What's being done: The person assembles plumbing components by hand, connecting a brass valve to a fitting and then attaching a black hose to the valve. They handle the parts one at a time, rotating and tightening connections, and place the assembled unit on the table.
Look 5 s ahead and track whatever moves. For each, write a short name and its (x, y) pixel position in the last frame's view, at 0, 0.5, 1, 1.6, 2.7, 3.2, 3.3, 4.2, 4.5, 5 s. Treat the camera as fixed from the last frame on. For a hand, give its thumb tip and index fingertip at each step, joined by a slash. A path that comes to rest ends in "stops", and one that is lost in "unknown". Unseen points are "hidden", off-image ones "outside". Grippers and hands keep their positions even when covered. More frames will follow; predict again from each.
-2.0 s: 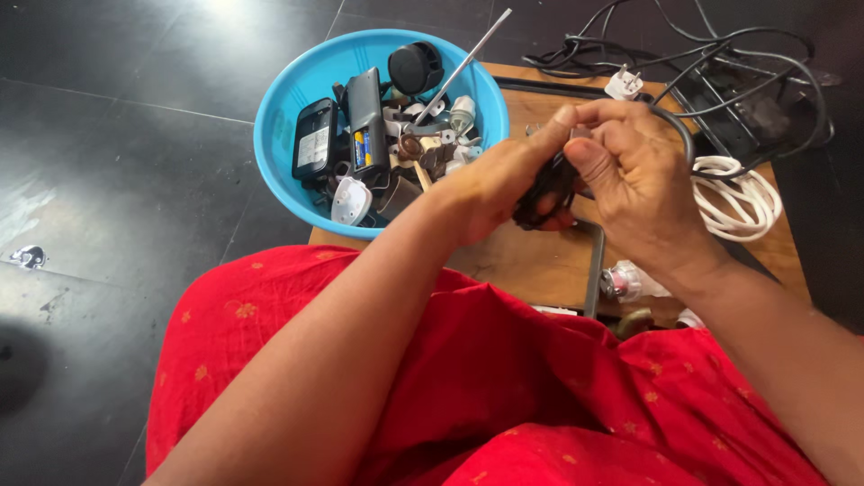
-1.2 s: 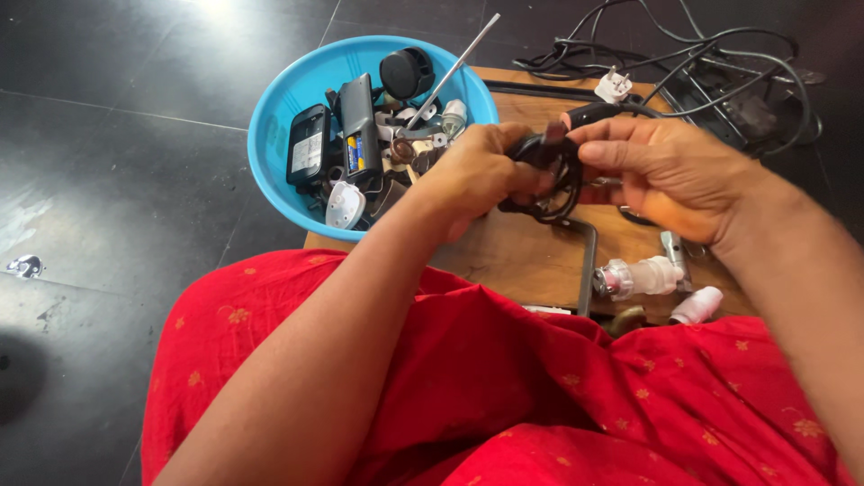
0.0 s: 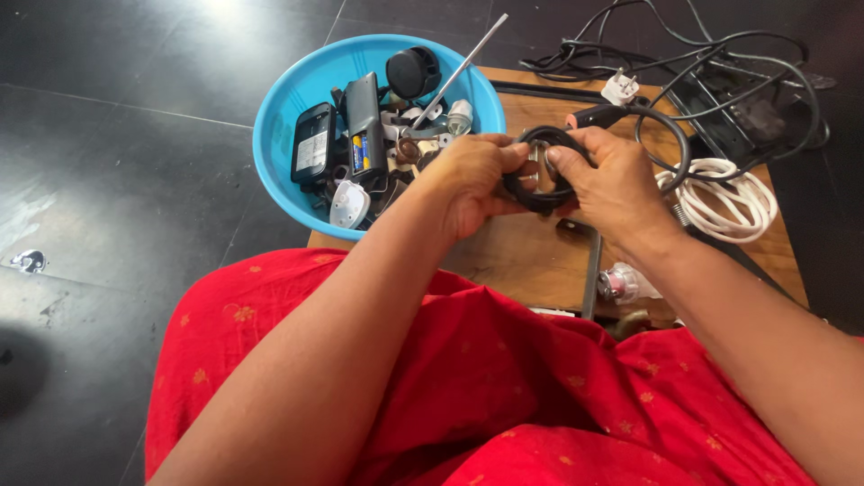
coiled black cable: (545, 169) (405, 146) (402, 146) (398, 145) (398, 145) (398, 145) (398, 145) hidden hidden hidden
clear plastic valve housing: (628, 283) (628, 283) (628, 283) (628, 283) (628, 283) (647, 273) (641, 222) (382, 162) (387, 160) (395, 157)
small white plastic fitting: (695, 311) (695, 311) (695, 311) (695, 311) (695, 311) (695, 311) (695, 311) (695, 311) (665, 292) (497, 141)
small steel hinge: (674, 259) (674, 259) (674, 267) (657, 258) (657, 258) (657, 258) (657, 258) (687, 222) (659, 250) (634, 249)
thin metal pin: hidden hidden hidden (681, 242) (593, 141) hidden hidden hidden hidden hidden
left hand: (523, 142)/(536, 144) (384, 133)/(375, 129) (425, 110)/(418, 79) (482, 140)/(485, 122) (555, 153)/(555, 155) (431, 115)/(431, 79) (487, 109)/(482, 80) (426, 142)/(410, 86) (455, 126)/(446, 74) (511, 160)/(493, 127)
right hand: (554, 153)/(547, 152) (683, 163)/(684, 166) (649, 248)/(690, 264) (707, 233)/(706, 243) (653, 124)/(632, 140) (608, 270)/(617, 256) (612, 208)/(613, 198) (672, 236)/(702, 251) (650, 272)/(669, 282) (622, 278)/(630, 274)

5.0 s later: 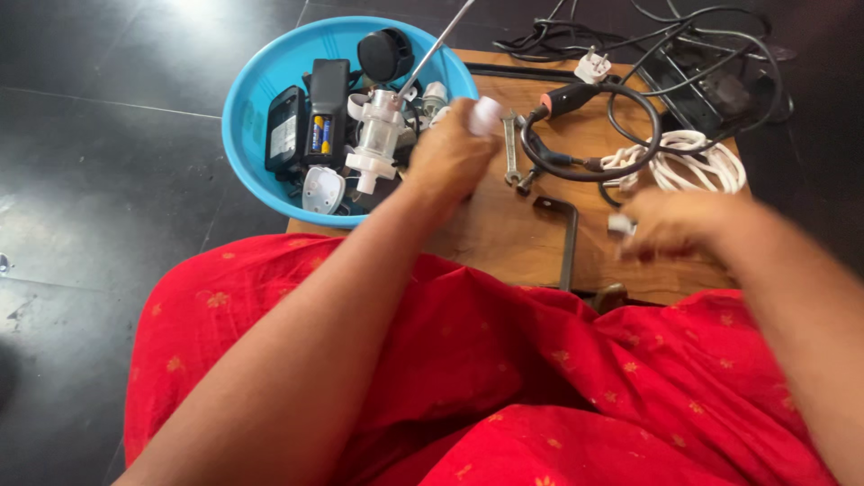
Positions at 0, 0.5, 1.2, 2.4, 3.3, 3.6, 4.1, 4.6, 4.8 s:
small white plastic fitting: (483, 116) (523, 186) (513, 273) stops
small steel hinge: (622, 227) (619, 240) (738, 118) (561, 272) stops
brass tap with T-handle: (609, 297) (635, 288) (695, 203) (543, 85) (503, 114) (520, 121) (525, 124) (529, 126) (511, 104)
dark metal L-bracket: (568, 248) (568, 248) (571, 209) (515, 188) stops
left hand: (499, 140)/(480, 109) (538, 186)/(526, 177) (566, 170)/(571, 137) (486, 34)/(539, 53) (509, 76)/(502, 94) (524, 80)/(511, 93) (535, 84)/(523, 97) (540, 92)/(516, 97) (517, 64)/(502, 75)
right hand: (612, 255)/(619, 252) (618, 270)/(640, 271) (687, 162)/(700, 168) (602, 95)/(586, 90) (630, 76)/(607, 101) (589, 83)/(577, 123) (597, 73)/(562, 140) (579, 103)/(560, 141) (605, 109)/(562, 163)

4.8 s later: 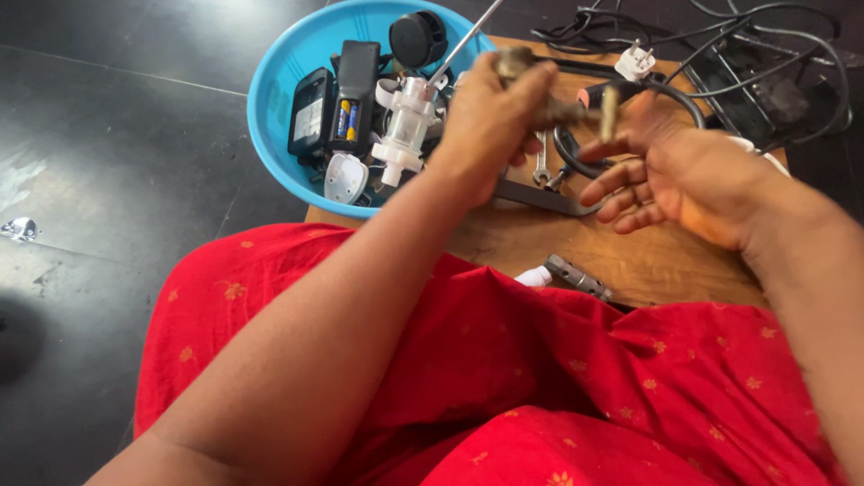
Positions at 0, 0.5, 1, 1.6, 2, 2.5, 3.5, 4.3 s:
small white plastic fitting: (533, 278) (548, 227) (565, 190) (594, 130) stops
small steel hinge: (578, 278) (587, 266) (638, 116) (638, 116) hidden hidden hidden hidden
brass tap with T-handle: (543, 104) (524, 107) (534, 114) (550, 121) (528, 112) (540, 114) stops
left hand: (551, 62)/(533, 73) (532, 68)/(517, 78) (538, 80)/(531, 98) (563, 92)/(535, 90) (538, 71)/(530, 87) (546, 74)/(540, 96) (545, 70)/(534, 86) (544, 74)/(530, 88)
right hand: (640, 114)/(590, 167) (570, 241)/(561, 215) (630, 117)/(623, 58) (604, 126)/(588, 170) (616, 123)/(603, 121) (599, 140)/(610, 89) (624, 98)/(599, 132) (613, 126)/(610, 125)

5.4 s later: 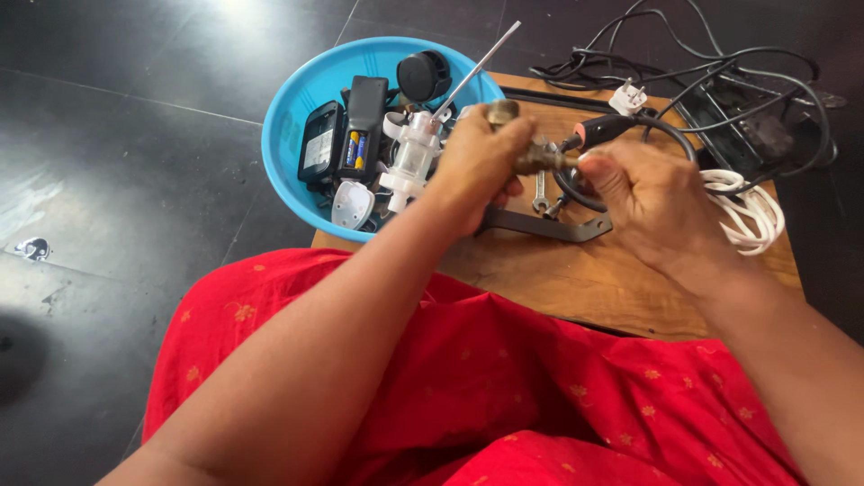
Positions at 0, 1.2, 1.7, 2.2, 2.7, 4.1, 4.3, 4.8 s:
brass tap with T-handle: (529, 154) (545, 154) (538, 151) (530, 151) (540, 167) (554, 175) (542, 182) (544, 171)
left hand: (531, 112)/(523, 120) (551, 121)/(530, 121) (542, 118)/(527, 124) (536, 112)/(515, 121) (542, 137)/(542, 155) (573, 140)/(550, 139) (563, 147)/(546, 155) (560, 136)/(535, 136)
right hand: (594, 158)/(590, 164) (600, 142)/(565, 182) (595, 153)/(598, 185) (606, 152)/(583, 149) (598, 174)/(582, 149) (562, 214)/(556, 245) (575, 213)/(582, 219) (566, 205)/(558, 211)

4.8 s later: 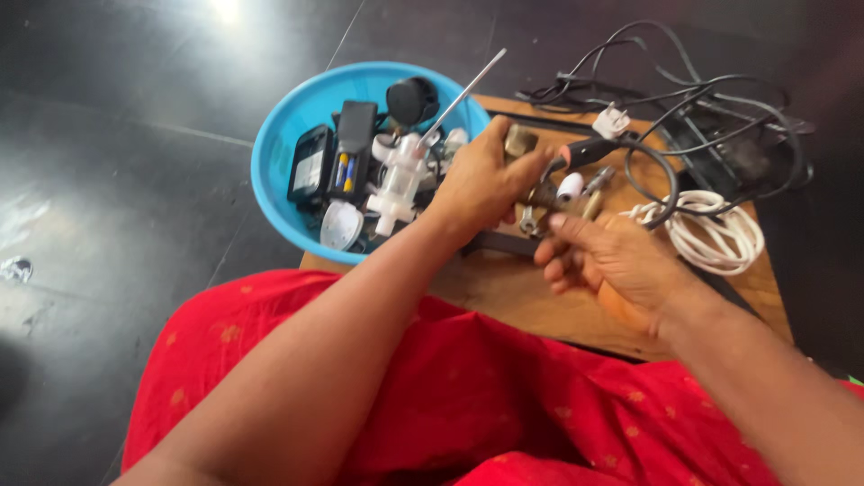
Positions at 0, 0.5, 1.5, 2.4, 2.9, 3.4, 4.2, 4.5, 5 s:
brass tap with T-handle: (535, 185) (525, 167) (519, 183) (524, 172) (524, 173) (522, 164) (548, 165) stops
left hand: (550, 151)/(526, 151) (538, 126)/(512, 125) (535, 151)/(536, 174) (539, 134)/(517, 144) (534, 138)/(525, 158) (536, 125)/(518, 139) (569, 132)/(535, 119) (577, 137)/(544, 116) (568, 130)/(542, 130)
right hand: (557, 219)/(549, 224) (594, 191)/(554, 203) (598, 185)/(576, 171) (607, 175)/(582, 178) (611, 161)/(595, 153) (616, 166)/(582, 173) (606, 177)/(592, 185) (603, 173)/(579, 218) (601, 179)/(598, 207)

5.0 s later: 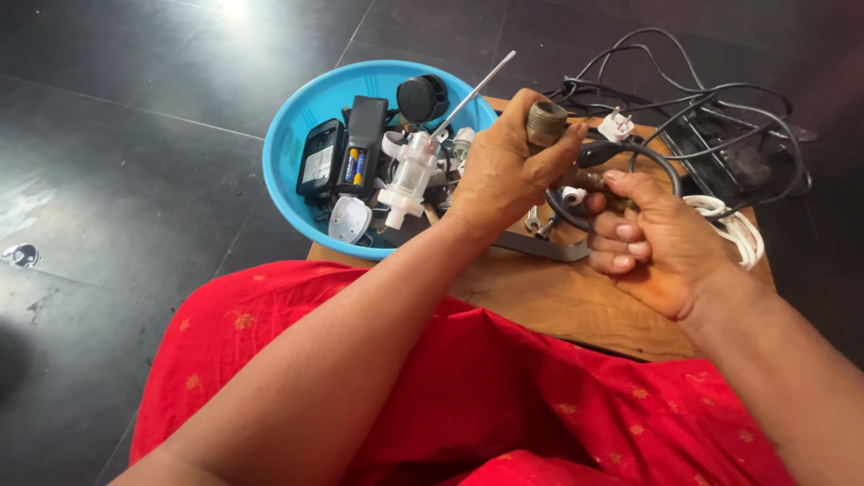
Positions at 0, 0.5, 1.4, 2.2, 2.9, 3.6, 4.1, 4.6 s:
brass tap with T-handle: (562, 162) (529, 157) (517, 148) (537, 184) (504, 182) (538, 187) (547, 164) (512, 154)
left hand: (580, 128)/(553, 128) (538, 119)/(535, 141) (527, 108)/(515, 122) (548, 148)/(526, 160) (517, 152)/(504, 163) (530, 154)/(525, 173) (555, 136)/(546, 158) (518, 128)/(515, 148)
right hand: (610, 179)/(606, 207) (610, 167)/(604, 171) (643, 162)/(628, 180) (605, 173)/(595, 217) (557, 199)/(570, 183) (591, 215)/(590, 149) (595, 172)/(603, 135) (575, 197)/(579, 121)

